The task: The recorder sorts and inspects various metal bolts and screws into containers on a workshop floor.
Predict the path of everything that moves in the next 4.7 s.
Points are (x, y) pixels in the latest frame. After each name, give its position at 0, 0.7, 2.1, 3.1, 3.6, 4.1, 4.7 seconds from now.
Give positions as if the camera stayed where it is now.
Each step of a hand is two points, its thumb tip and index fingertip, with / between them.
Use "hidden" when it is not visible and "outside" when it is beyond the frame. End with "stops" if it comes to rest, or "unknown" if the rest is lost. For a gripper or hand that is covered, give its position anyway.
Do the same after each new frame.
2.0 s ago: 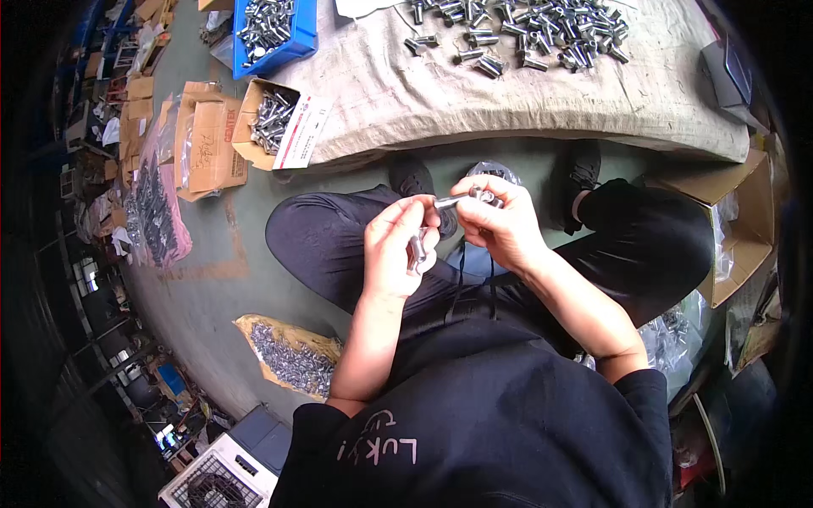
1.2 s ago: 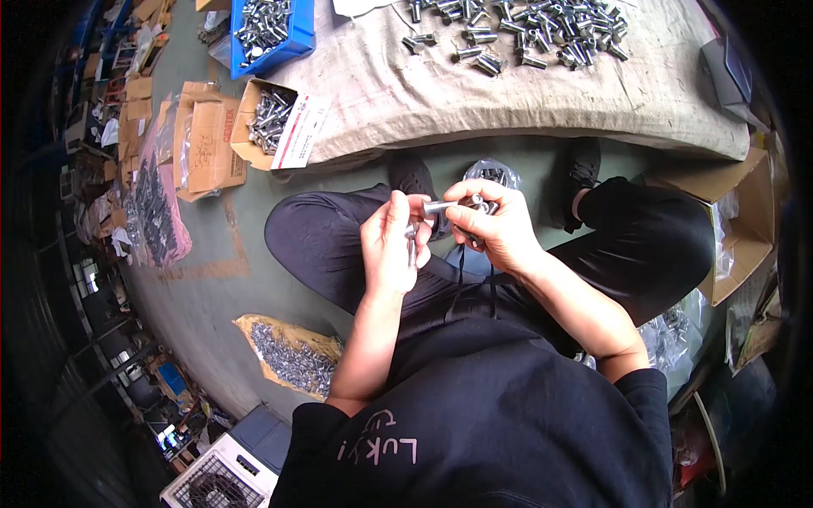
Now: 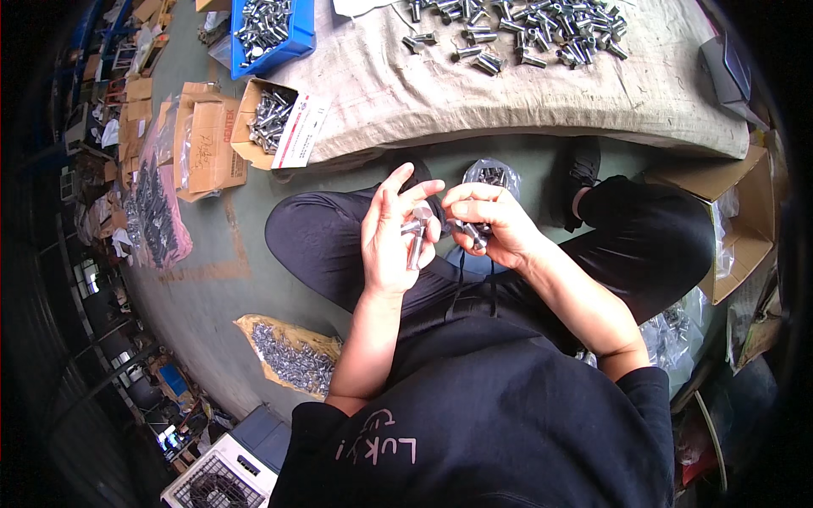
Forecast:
handful of steel bolts: (471, 231) (512, 165) hidden hidden hidden hidden hidden
handful of steel bolts: (417, 234) (415, 231) (427, 229) (416, 237) (425, 230) (445, 209) (442, 209)
left hand: (383, 188)/(409, 165) (407, 230)/(416, 204) (426, 196)/(447, 206) (410, 194)/(422, 172) (412, 193)/(430, 182) (429, 204)/(438, 189) (437, 214)/(431, 198)
right hand: (458, 204)/(449, 203) (505, 139)/(503, 142) (463, 199)/(460, 178) (482, 180)/(473, 169) (442, 221)/(436, 213) (456, 193)/(448, 212) (465, 178)/(457, 204)

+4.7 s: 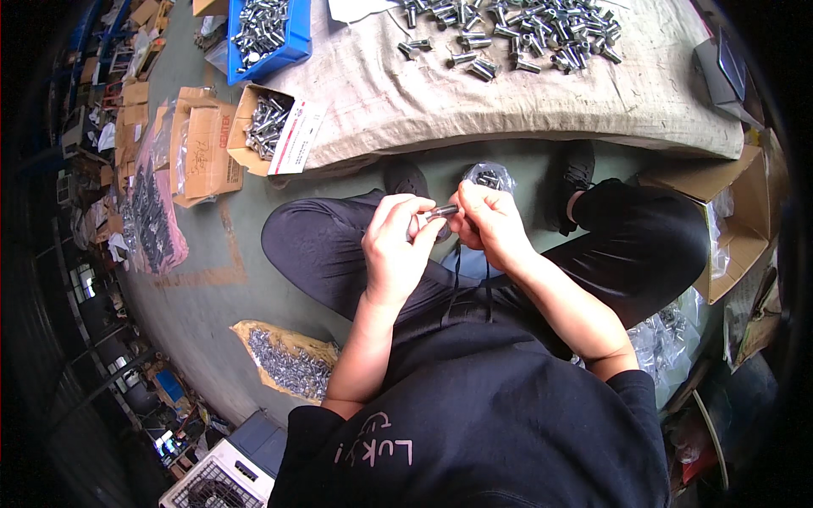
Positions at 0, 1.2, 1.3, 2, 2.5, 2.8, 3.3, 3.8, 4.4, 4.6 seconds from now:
handful of steel bolts: (438, 215) (443, 222) (443, 221) (454, 203) (503, 179) (491, 181) hidden hidden hidden hidden
handful of steel bolts: hidden hidden hidden hidden hidden hidden hidden (465, 6) (473, 32) (477, 38)
left hand: (434, 220)/(427, 204) (434, 234)/(409, 168) (433, 234)/(406, 169) (428, 212)/(424, 194) (423, 202)/(418, 181) (427, 208)/(425, 194) (432, 70)/(423, 51) (484, 12)/outside (490, 52)/(476, 18) (493, 52)/(478, 25)
right hand: (462, 183)/(454, 210) (441, 222)/(438, 214) (445, 220)/(441, 210) (453, 211)/(447, 192) (494, 159)/(492, 162) (484, 181)/(489, 178) (520, 177)/(518, 158) (515, 186)/(507, 173) (502, 196)/(496, 187) (501, 196)/(496, 188)

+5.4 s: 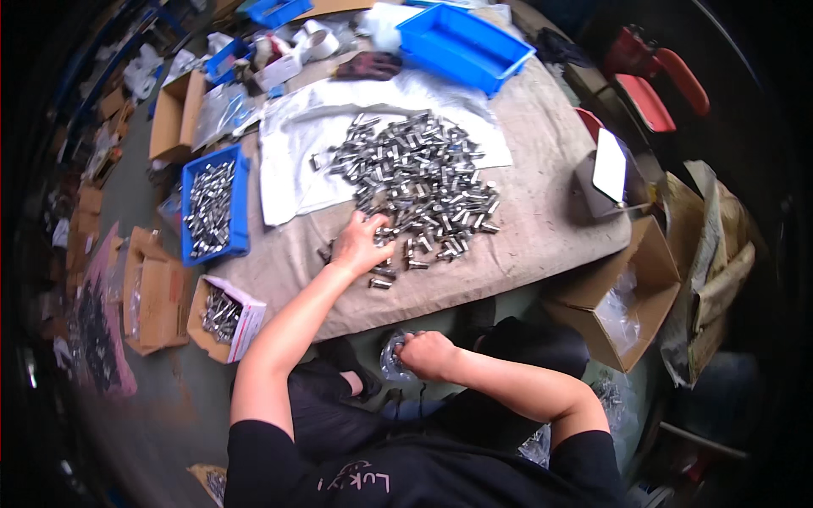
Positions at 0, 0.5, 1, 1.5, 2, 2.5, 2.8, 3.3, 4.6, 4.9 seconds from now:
handful of steel bolts: (381, 235) (345, 235) (319, 238) (325, 247) (314, 239) (309, 225) (306, 227) (338, 300) (359, 407) (355, 412)
left hand: (388, 244)/(381, 223) (362, 237)/(355, 233) (307, 220)/(323, 218) (306, 221)/(319, 227) (301, 219)/(314, 203) (294, 214)/(305, 195) (295, 208)/(302, 196) (312, 278)/(334, 264) (338, 385)/(361, 370) (343, 392)/(354, 384)
right hand: (413, 360)/(407, 354) (592, 168)/(608, 162) (589, 154)/(622, 153) (549, 148)/(574, 129) (376, 396)/(373, 386) (388, 404)/(377, 393) (394, 396)/(381, 383) (414, 349)/(412, 336) (375, 393)/(370, 384) (379, 388)/(373, 382)

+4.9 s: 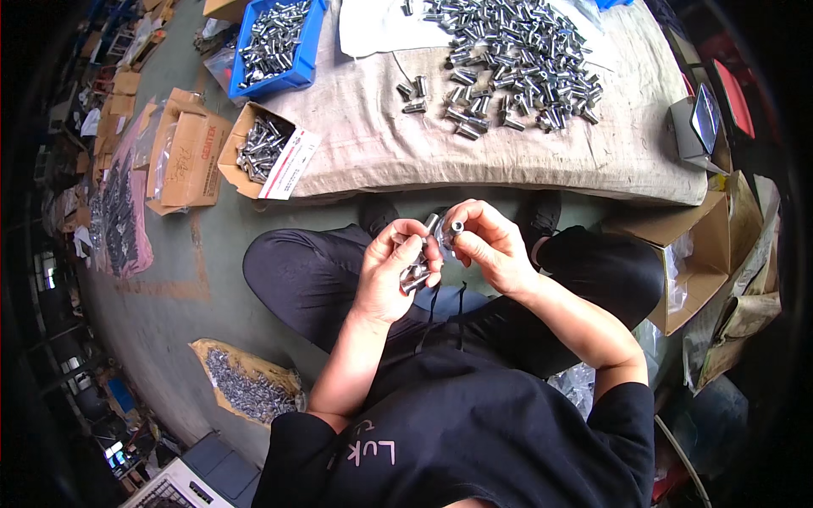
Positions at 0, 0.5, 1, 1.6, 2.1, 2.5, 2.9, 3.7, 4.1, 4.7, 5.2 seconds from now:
handful of steel bolts: (417, 267) (420, 272) (423, 269) (429, 267) (430, 268) (429, 265) (423, 271) (425, 270) (420, 267) (423, 253) (445, 255)
left hand: (409, 236)/(425, 229) (420, 256)/(417, 254) (416, 235)/(436, 225) (408, 224)/(440, 233) (404, 223)/(446, 222) (409, 230)/(431, 212) (398, 219)/(442, 224) (411, 225)/(435, 240) (412, 224)/(434, 217) (424, 237)/(422, 196) (421, 246)/(428, 207)
right hand: (459, 238)/(452, 230) (454, 244)/(440, 235) (447, 253)/(440, 240) (436, 253)/(436, 239) (462, 237)/(465, 229) (434, 263)/(433, 252) (440, 263)/(440, 255) (436, 256)/(432, 240) (472, 212)/(469, 215) (439, 252)/(436, 245) (438, 264)/(438, 246)

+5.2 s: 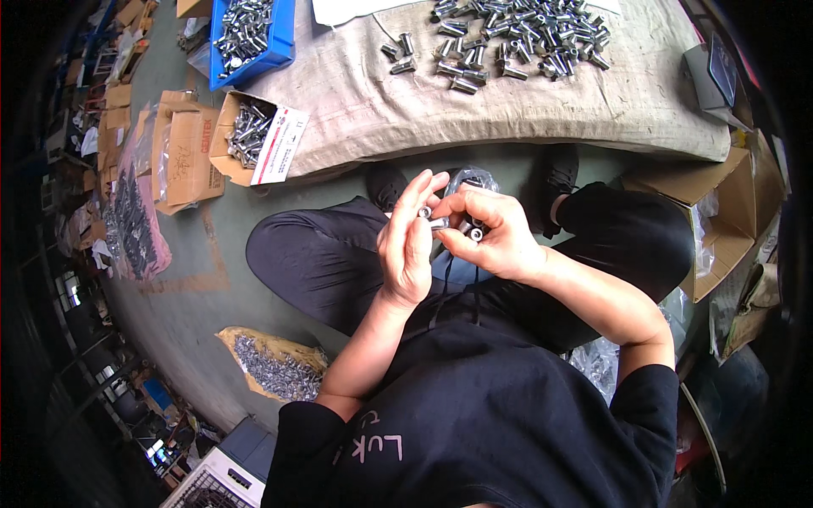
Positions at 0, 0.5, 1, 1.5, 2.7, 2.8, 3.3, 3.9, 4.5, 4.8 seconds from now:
handful of steel bolts: (447, 225) (459, 222) (488, 215) (478, 215) (426, 229) (417, 232) (414, 240) (416, 238) (415, 243) (405, 236)
steel bolt: hidden hidden hidden hidden (447, 185) (445, 188) (436, 198) (467, 208) hidden hidden
left hand: (418, 218)/(423, 173) (440, 267)/(428, 172) (400, 193)/(421, 187) (383, 189)/(429, 174) (420, 195)/(436, 201) (407, 196)/(429, 191) (418, 207)/(425, 188) (404, 194)/(426, 190) (401, 199)/(426, 199) (418, 207)/(422, 193)
right hand: (441, 235)/(439, 215) (440, 228)/(439, 207) (483, 183)/(457, 187) (454, 208)/(451, 204) (466, 183)/(454, 175) (463, 184)/(448, 177) (455, 205)/(443, 184) (476, 181)/(471, 182) (452, 208)/(444, 193) (451, 211)/(443, 192)

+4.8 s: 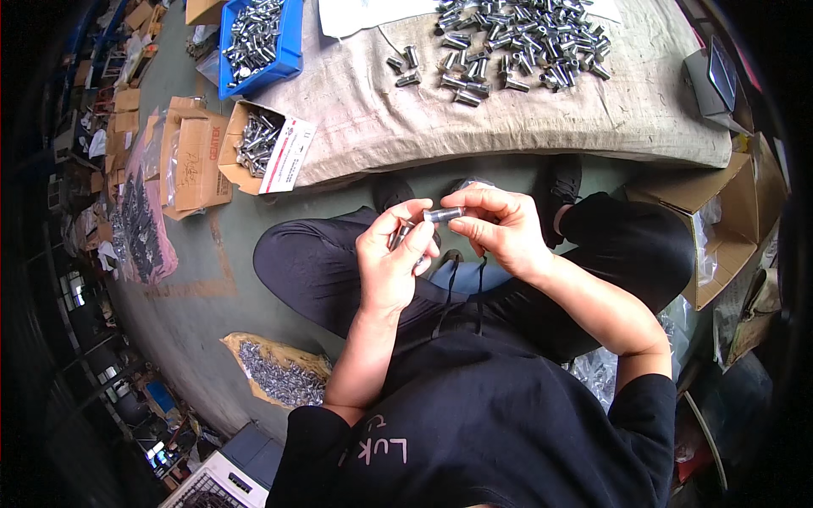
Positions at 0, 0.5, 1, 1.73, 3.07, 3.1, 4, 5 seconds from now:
steel bolt: (443, 215) (444, 211) (457, 212) (447, 210) (483, 209) (483, 213) (491, 211) (491, 220)
left hand: (421, 218)/(426, 204) (428, 228)/(425, 199) (440, 230)/(436, 199) (434, 227)/(430, 203) (397, 200)/(422, 196) (396, 199)/(423, 196) (424, 224)/(430, 212) (427, 228)/(431, 201)
right hand: (454, 222)/(446, 204) (457, 222)/(446, 204) (475, 189)/(461, 203) (454, 216)/(443, 207) (460, 211)/(460, 219) (453, 219)/(455, 228) (452, 224)/(449, 206) (451, 233)/(446, 211)

